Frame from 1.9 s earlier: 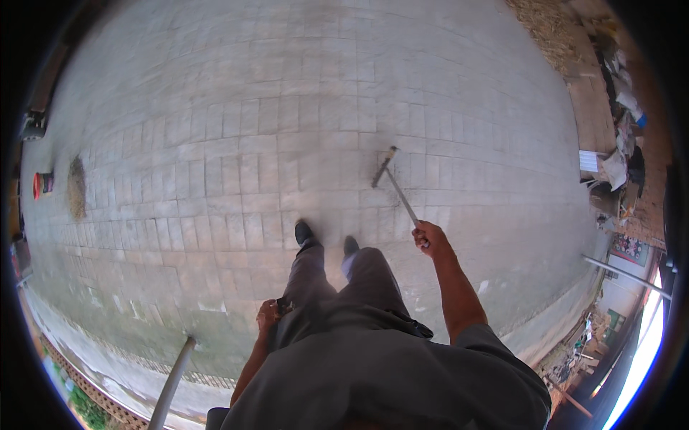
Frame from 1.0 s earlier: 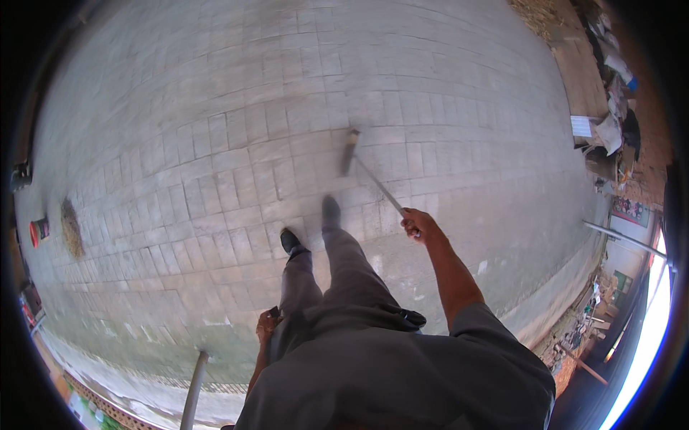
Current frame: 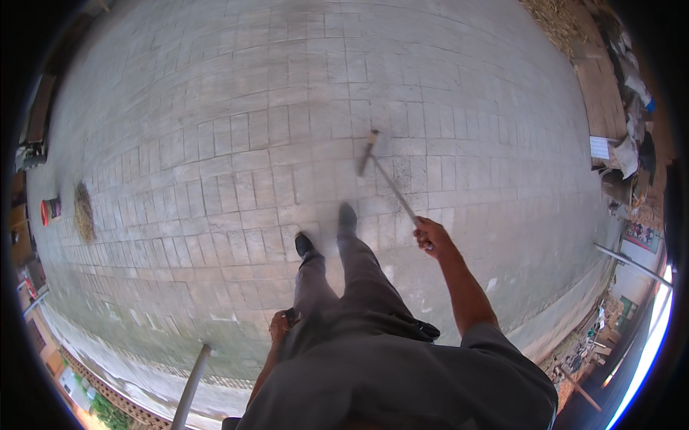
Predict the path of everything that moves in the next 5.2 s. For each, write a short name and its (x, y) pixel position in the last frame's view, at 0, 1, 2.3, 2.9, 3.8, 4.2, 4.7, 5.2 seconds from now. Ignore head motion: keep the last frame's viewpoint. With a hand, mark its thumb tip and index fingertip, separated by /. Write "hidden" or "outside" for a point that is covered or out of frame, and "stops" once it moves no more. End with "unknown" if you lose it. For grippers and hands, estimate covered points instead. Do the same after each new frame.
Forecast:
broom with a long gray handle: (389, 180) (411, 161) (289, 113) (396, 108) (403, 116) (297, 101) (398, 102) (348, 92)
small black handheld device: (291, 315) (293, 305) (270, 266) (276, 251) (280, 253) (282, 250) (284, 246) (287, 237)
left hand: (288, 314)/(287, 313) (292, 304)/(284, 302) (269, 266)/(263, 262) (275, 249)/(272, 251) (277, 250)/(271, 249) (285, 263)/(275, 260) (291, 245)/(278, 244) (288, 235)/(277, 234)
right hand: (418, 225)/(414, 219) (433, 201)/(429, 197) (328, 148)/(329, 149) (418, 143)/(415, 142) (428, 153)/(424, 151) (330, 130)/(331, 131) (425, 132)/(422, 133) (382, 123)/(378, 124)

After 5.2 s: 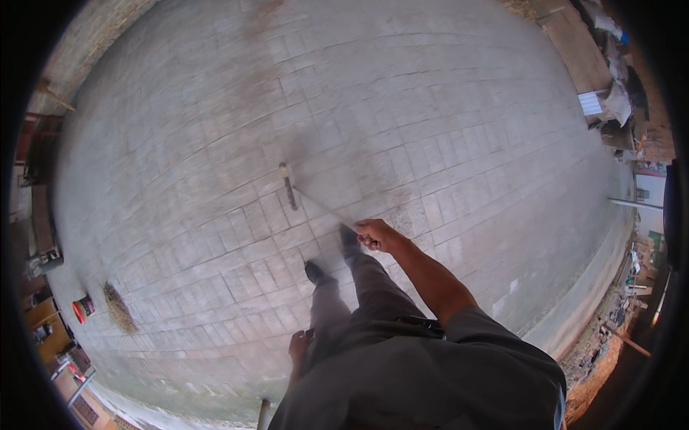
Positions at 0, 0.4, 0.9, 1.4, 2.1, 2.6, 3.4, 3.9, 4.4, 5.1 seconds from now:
broom with a long gray handle: (320, 205) (378, 188) (293, 193) (332, 164) (276, 164) (334, 125) (338, 126) (274, 138) (332, 102) (353, 104)
small black handheld device: (309, 334) (302, 329) (287, 316) (273, 304) (272, 296) (273, 288) (281, 288) (279, 286) (280, 277) (263, 268)
left hand: (309, 335)/(301, 333) (301, 330)/(297, 328) (291, 333)/(290, 330) (265, 314)/(263, 312) (266, 308)/(264, 306) (267, 296)/(266, 294) (275, 295)/(274, 293) (276, 292)/(273, 294) (274, 283)/(272, 284) (260, 269)/(257, 267)
right hand: (359, 229)/(356, 228) (409, 213)/(406, 213) (332, 209)/(330, 209) (355, 184)/(355, 184) (305, 177)/(307, 180) (362, 150)/(361, 150) (365, 149)/(363, 150) (306, 152)/(308, 155) (361, 127)/(359, 129) (378, 125)/(380, 128)

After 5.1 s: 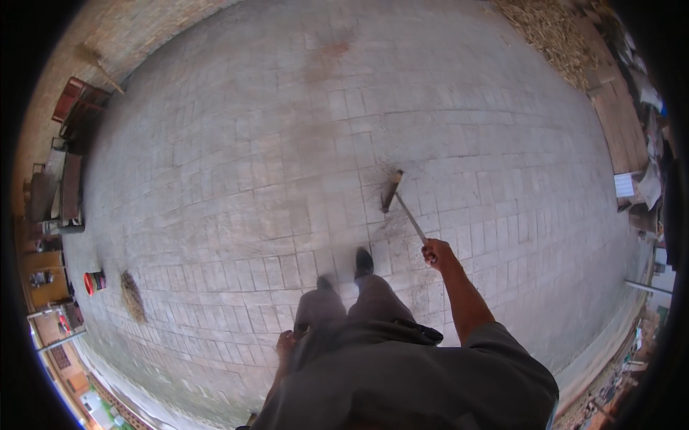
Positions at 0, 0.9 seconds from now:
broom with a long gray handle: (408, 214) (363, 184)
small black handheld device: (298, 334) (288, 302)
left hand: (296, 335)/(293, 331) (283, 309)/(283, 308)
right hand: (426, 241)/(426, 243) (388, 207)/(390, 211)

